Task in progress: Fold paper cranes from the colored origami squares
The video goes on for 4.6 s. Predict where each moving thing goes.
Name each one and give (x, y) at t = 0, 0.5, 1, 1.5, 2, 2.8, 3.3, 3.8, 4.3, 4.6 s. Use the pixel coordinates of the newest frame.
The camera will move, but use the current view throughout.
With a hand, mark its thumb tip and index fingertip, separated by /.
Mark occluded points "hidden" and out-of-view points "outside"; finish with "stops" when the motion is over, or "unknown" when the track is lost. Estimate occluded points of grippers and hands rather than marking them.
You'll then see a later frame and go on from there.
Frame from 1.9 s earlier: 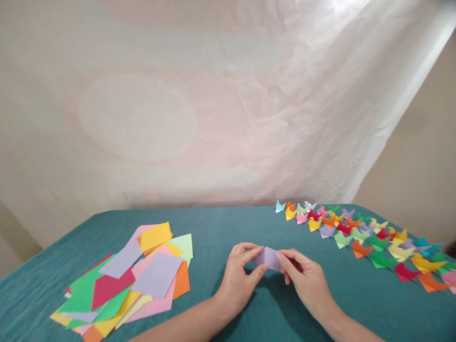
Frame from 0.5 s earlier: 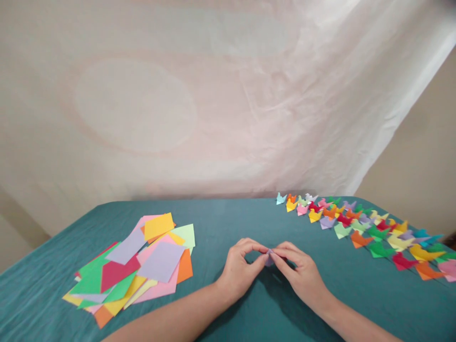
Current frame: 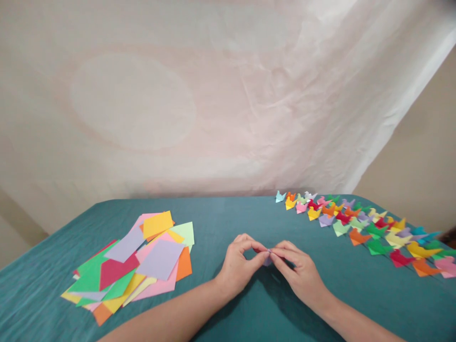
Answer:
folded lavender origami paper: (269, 257) (269, 254) (270, 259) (267, 264) (266, 265) stops
left hand: (268, 253)/(269, 256) (269, 255)/(270, 260) (265, 254)/(262, 245) (261, 255)/(264, 250) (261, 258)/(264, 260) (262, 261)/(269, 258) (261, 262)/(269, 257) (261, 265)/(272, 257) (262, 284)/(268, 255) unknown
right hand: (273, 257)/(265, 258) (274, 252)/(268, 254) (272, 253)/(269, 260) (270, 252)/(271, 262) (268, 253)/(273, 260) (273, 263)/(267, 266) (276, 263)/(263, 265) (271, 267)/(264, 267) (272, 272)/(264, 270) (272, 274)/(265, 271)

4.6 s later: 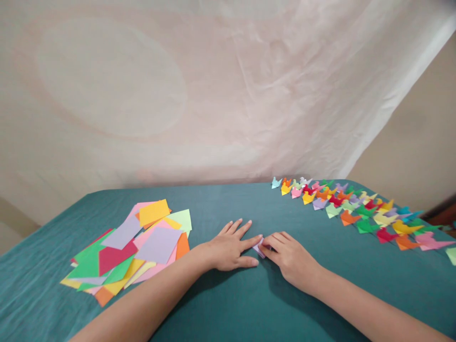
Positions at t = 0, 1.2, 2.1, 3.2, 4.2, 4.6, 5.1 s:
folded lavender origami paper: (259, 248) (260, 248) (261, 247) (261, 246) (263, 247) (265, 244) (265, 241)
right hand: (267, 254)/(260, 252) (270, 253)/(259, 252) (277, 247)/(262, 247) (279, 250)/(269, 252) (277, 249)/(260, 243) (271, 254)/(262, 241) (273, 243)/(266, 243)

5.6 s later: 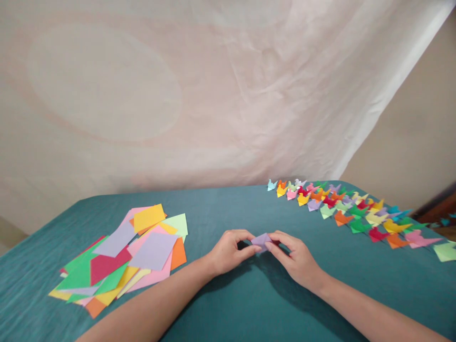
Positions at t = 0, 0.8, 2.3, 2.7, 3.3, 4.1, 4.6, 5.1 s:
left hand: (261, 249)/(261, 248) (264, 255)/(270, 258) (261, 249)/(265, 251) (262, 247)/(266, 251) (261, 250)/(263, 251) (257, 246)/(260, 244) stops

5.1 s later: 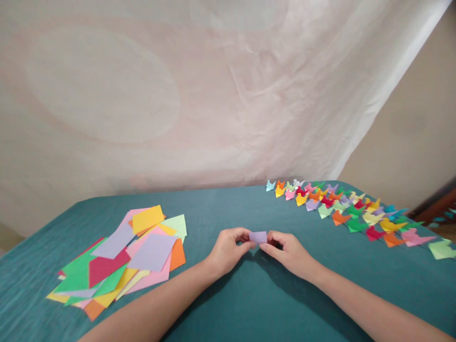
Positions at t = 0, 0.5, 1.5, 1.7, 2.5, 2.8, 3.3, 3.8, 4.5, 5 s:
folded lavender origami paper: (258, 237) (260, 242) (256, 246) (256, 248) (258, 244) (257, 244) (259, 244) (257, 242) (256, 245) (256, 246)
left hand: (254, 244)/(257, 242) (257, 252)/(259, 240) (251, 246)/(255, 248) (251, 248)/(254, 251) (250, 241)/(252, 244) (248, 240)/(250, 242) (254, 248)/(258, 236) (253, 248)/(255, 250) (256, 257)/(255, 256) (255, 258)/(255, 255)

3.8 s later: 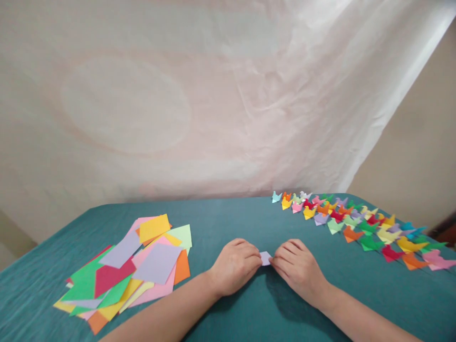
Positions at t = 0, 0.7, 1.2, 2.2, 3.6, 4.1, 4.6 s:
left hand: (261, 264)/(262, 267) (264, 274)/(262, 273) (263, 275)/(263, 273) (263, 274)/(264, 270) stops

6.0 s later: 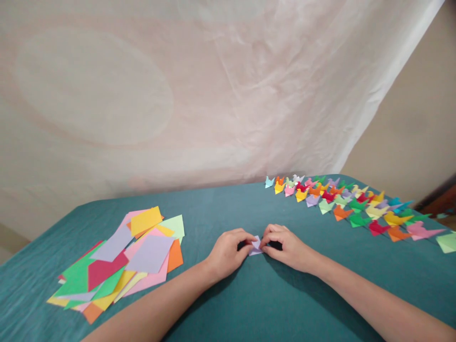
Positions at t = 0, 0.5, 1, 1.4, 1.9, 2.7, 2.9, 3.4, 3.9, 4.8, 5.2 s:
left hand: (251, 247)/(258, 244) (251, 244)/(256, 242) (251, 245)/(256, 242) (251, 244)/(256, 241) (256, 255)/(260, 250) (274, 292)/(258, 251) (274, 292)/(258, 251) (273, 289)/(258, 252) stops
right hand: (263, 248)/(261, 251) (260, 247)/(262, 251) (261, 246)/(262, 249) (260, 245)/(262, 248) (261, 245)/(263, 247) (264, 246)/(263, 248) (271, 247)/(261, 250) (276, 253)/(261, 256) (274, 249)/(261, 250) (264, 246)/(262, 242) (264, 247)/(262, 241)

